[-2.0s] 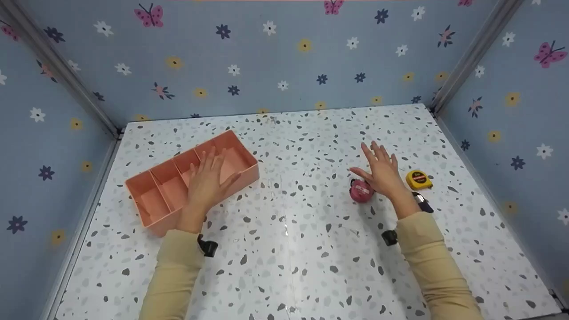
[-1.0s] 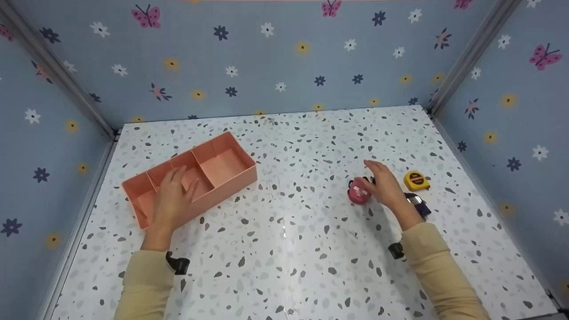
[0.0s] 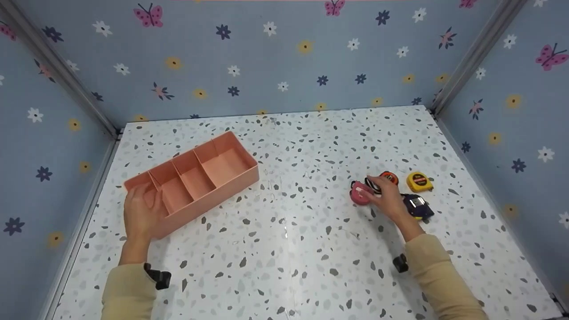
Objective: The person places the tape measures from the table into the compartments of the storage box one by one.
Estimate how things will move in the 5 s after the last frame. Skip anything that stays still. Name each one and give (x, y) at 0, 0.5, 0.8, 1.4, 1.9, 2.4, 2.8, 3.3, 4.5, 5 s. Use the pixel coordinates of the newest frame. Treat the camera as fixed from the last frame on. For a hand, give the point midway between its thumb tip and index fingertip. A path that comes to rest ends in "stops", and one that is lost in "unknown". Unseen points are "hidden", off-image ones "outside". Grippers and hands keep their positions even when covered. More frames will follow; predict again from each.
pink storage box with compartments: (192, 183) (192, 183) (192, 183) (192, 183) (192, 183) (197, 183) (205, 182) (215, 181) (240, 182) (255, 182)
left hand: (150, 183) (135, 190) (128, 194) (128, 198) (129, 200) (134, 198) (142, 195) (151, 193) (177, 187) (190, 185)

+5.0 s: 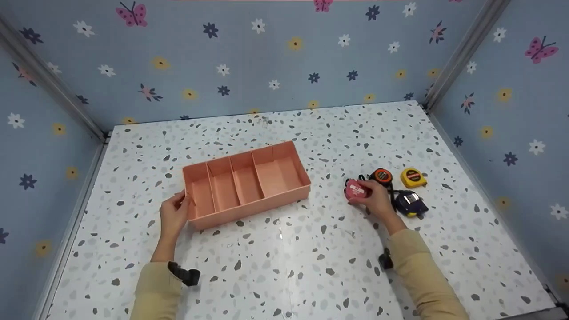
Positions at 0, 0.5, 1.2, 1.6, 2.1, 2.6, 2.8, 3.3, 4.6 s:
pink storage box with compartments: (247, 184) (256, 184) (269, 180) (276, 180) (283, 179) (287, 179) stops
left hand: (181, 188) (191, 184) (206, 178) (213, 177) (220, 175) (224, 175) stops

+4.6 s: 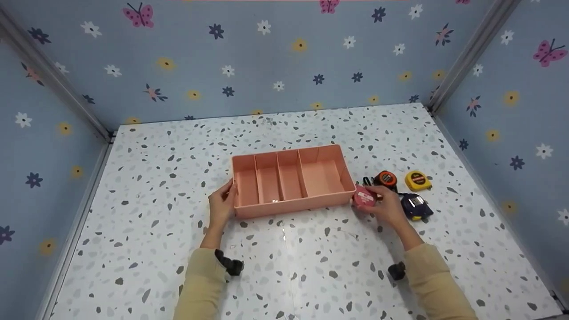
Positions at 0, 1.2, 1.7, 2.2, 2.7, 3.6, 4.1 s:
pink tape measure: (364, 198) (356, 210) (340, 214) (325, 217) (314, 218) (288, 214) (275, 209)
right hand: (355, 192) (346, 206) (330, 209) (315, 212) (302, 214) (278, 210) (265, 207)

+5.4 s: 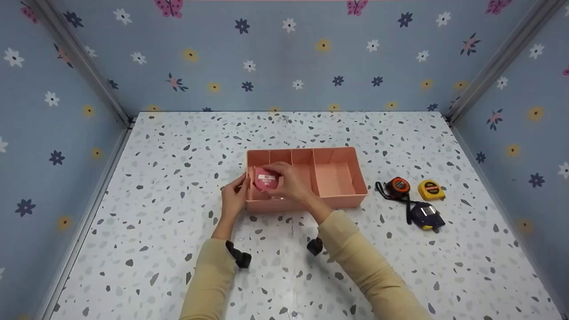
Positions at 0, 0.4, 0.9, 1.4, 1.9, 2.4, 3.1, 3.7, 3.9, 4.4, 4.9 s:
pink tape measure: (266, 180) (262, 172) (260, 169) (259, 168) (258, 170) (259, 170) (258, 172) (259, 174) (259, 175) stops
right hand: (256, 175) (252, 167) (251, 164) (249, 163) (251, 165) (252, 165) (250, 168) (250, 170) (250, 171) (250, 173) (248, 175)

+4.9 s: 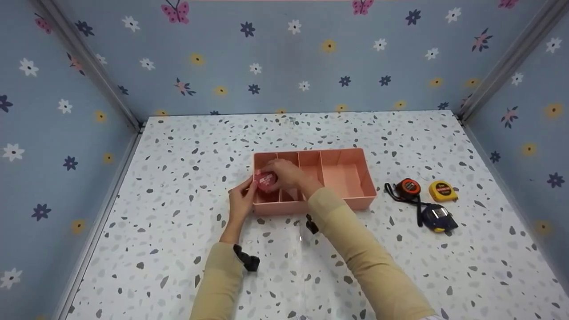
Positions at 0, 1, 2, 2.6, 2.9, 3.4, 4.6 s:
pink tape measure: (267, 181) (267, 187) (269, 194) stops
right hand: (256, 178) (257, 184) (261, 183) (256, 184) (258, 184) (261, 187) (291, 191)

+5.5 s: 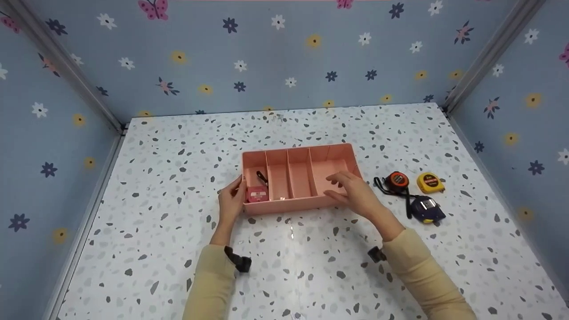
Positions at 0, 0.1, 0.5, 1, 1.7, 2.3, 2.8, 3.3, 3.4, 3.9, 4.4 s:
right hand: (319, 182) (323, 181) (339, 177) (362, 170) (378, 172) (380, 175) (381, 178) (386, 180) (387, 181) stops

